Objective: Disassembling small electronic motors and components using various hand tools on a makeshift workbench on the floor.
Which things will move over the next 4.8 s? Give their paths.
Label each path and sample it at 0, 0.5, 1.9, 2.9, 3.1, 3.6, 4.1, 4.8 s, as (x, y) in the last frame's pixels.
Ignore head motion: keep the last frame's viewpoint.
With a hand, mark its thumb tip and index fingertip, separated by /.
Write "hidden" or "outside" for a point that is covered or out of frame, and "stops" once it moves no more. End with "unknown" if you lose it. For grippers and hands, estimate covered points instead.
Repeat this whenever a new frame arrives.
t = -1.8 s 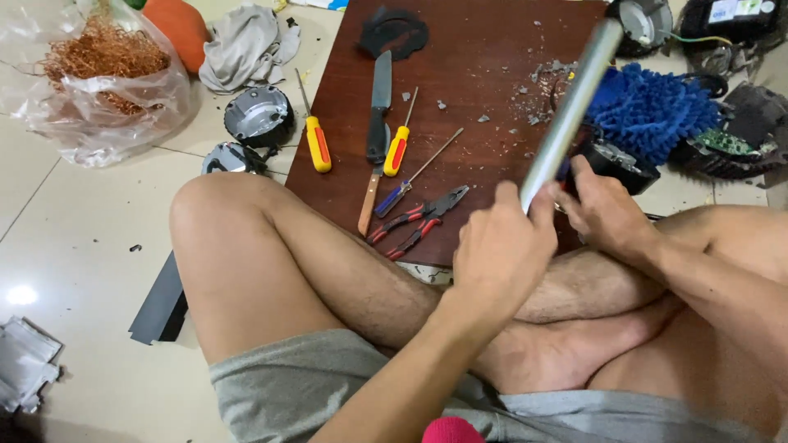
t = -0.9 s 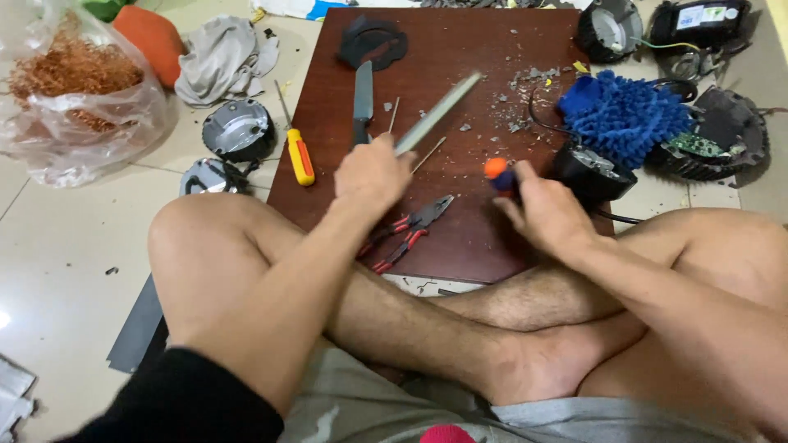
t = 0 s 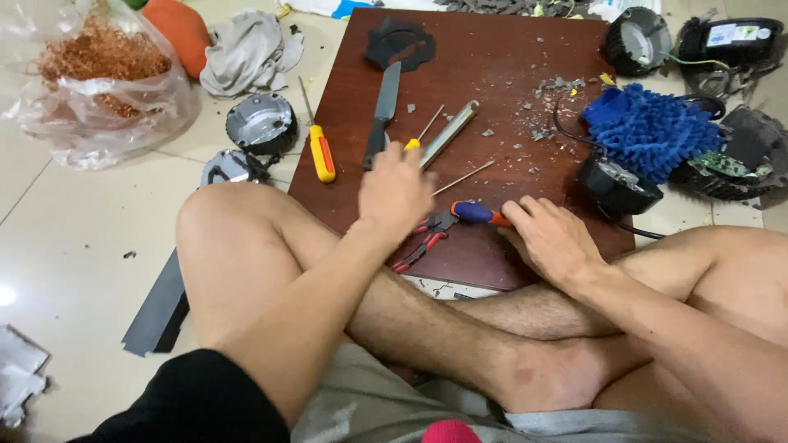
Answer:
orange and blue screwdriver: (491, 217) (459, 210) (569, 192) stops
left hand: (430, 180)/(415, 161) (463, 230)/(449, 220) (491, 235)/(491, 248) (495, 235)/(481, 245) (504, 246)/(478, 246) (506, 264)/(477, 244) (491, 266)/(482, 248) (509, 241)/(497, 228)
right hand: (505, 234)/(515, 220) (518, 238)/(525, 197) (494, 250)/(495, 239) (511, 245)/(505, 238) (512, 248)/(498, 247) (506, 250)/(501, 246) (505, 259)/(506, 256) (518, 235)/(499, 247)

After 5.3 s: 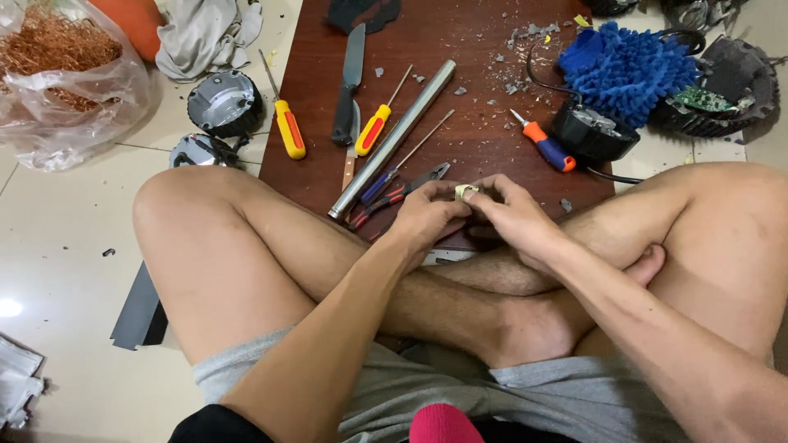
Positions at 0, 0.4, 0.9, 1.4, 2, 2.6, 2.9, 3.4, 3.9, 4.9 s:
small yellow and black transformer: (465, 193) (481, 194) (463, 193) (468, 206) (467, 201) (465, 217) (471, 211) (477, 204) (471, 198) (461, 200)
left hand: (476, 210)/(461, 189) (464, 205)/(460, 185) (466, 208)/(456, 194) (473, 218)/(462, 202) (480, 217)/(463, 202) (466, 192)/(471, 213) (468, 187)/(477, 208) (472, 182)/(479, 199) (492, 215)/(475, 193) (457, 192)/(450, 186)
right hand: (460, 196)/(464, 192) (493, 181)/(487, 191) (473, 175)/(487, 191) (485, 198)/(486, 205) (486, 196)/(479, 203) (485, 200)/(466, 199) (489, 193)/(474, 197) (490, 181)/(494, 198) (490, 184)/(480, 198) (516, 176)/(517, 186)

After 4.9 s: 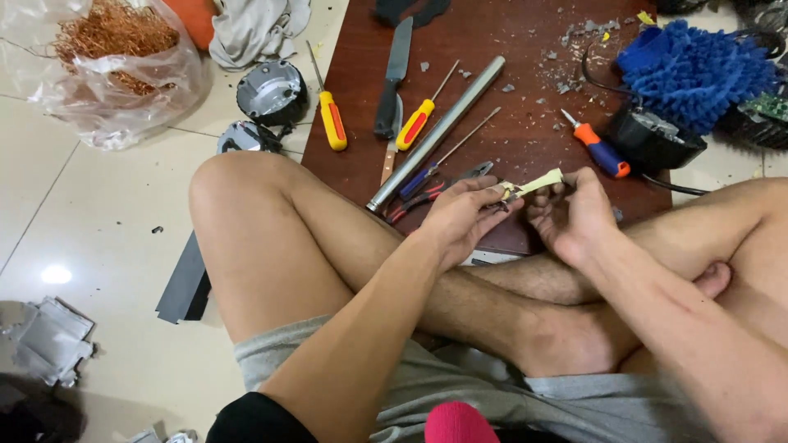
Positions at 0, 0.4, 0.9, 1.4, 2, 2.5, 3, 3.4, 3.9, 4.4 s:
small yellow and black transformer: (505, 194) (497, 194) (496, 194) (500, 204) (497, 203) (498, 203) (495, 191) (484, 182) (506, 197) (504, 202)
strip of pale yellow tape: (540, 182) (534, 181) (537, 185) (530, 195) (527, 193) (528, 194) (527, 191) (523, 182) (542, 186) (517, 182)
left hand: (502, 186)/(493, 180) (511, 204)/(493, 186) (510, 200)/(495, 189) (512, 223)/(492, 202) (507, 223)/(490, 206) (506, 221)/(483, 205) (506, 209)/(488, 197) (494, 173)/(483, 181) (524, 210)/(504, 194) (526, 215)/(498, 199)
right hand: (565, 173)/(565, 184) (559, 166)/(552, 183) (517, 176)/(521, 189) (541, 174)/(525, 185) (536, 174)/(522, 185) (541, 174)/(523, 186) (546, 175)/(526, 185) (547, 174)/(530, 182) (511, 178)/(515, 198) (498, 184)/(501, 207)

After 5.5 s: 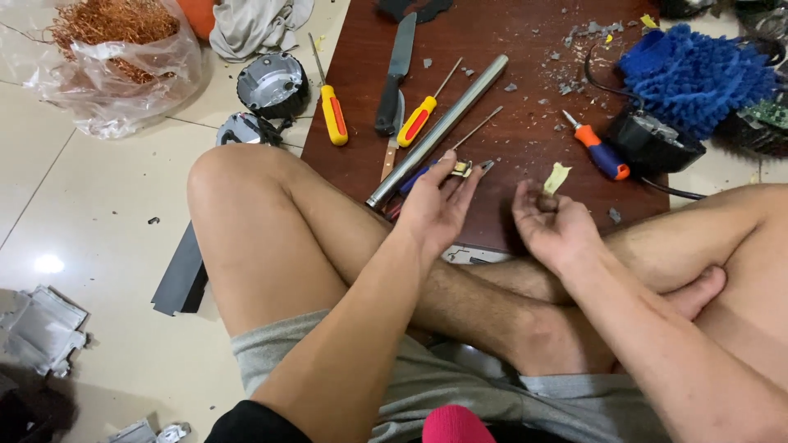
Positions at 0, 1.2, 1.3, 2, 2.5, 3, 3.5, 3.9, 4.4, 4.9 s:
small yellow and black transformer: (461, 169) (477, 187) (482, 181) (516, 191) (517, 185) (509, 187) (506, 199) (501, 195) (512, 210) (512, 203)
strip of pale yellow tape: (557, 178) (543, 104) (542, 97) (507, 72) stops
left hand: (453, 153)/(459, 158) (477, 177)/(474, 168) (470, 191)/(476, 166) (499, 179)/(499, 195) (499, 191)/(498, 197) (520, 203)/(499, 180) (521, 213)/(500, 195) (509, 206)/(489, 198) (515, 201)/(496, 204) (524, 207)/(499, 201)
right hand: (554, 193)/(553, 198) (544, 103)/(547, 109) (604, 54)/(568, 98) (528, 170)/(519, 185) (524, 172)/(518, 192) (520, 181)/(516, 200) (512, 180)/(516, 198) (515, 188)/(516, 199) stops

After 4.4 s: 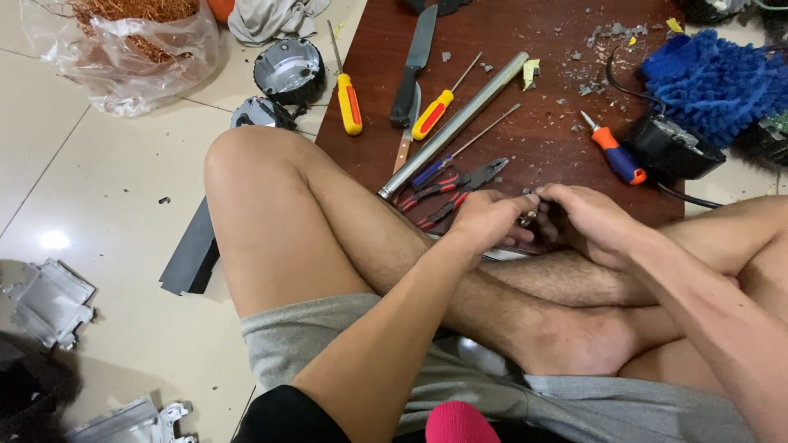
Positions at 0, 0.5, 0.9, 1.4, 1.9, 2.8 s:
left hand: (534, 205)/(512, 206) (543, 211)/(515, 203) (540, 203)/(526, 198) (537, 195)/(525, 203) (537, 195)/(523, 200) (514, 179)/(508, 206)

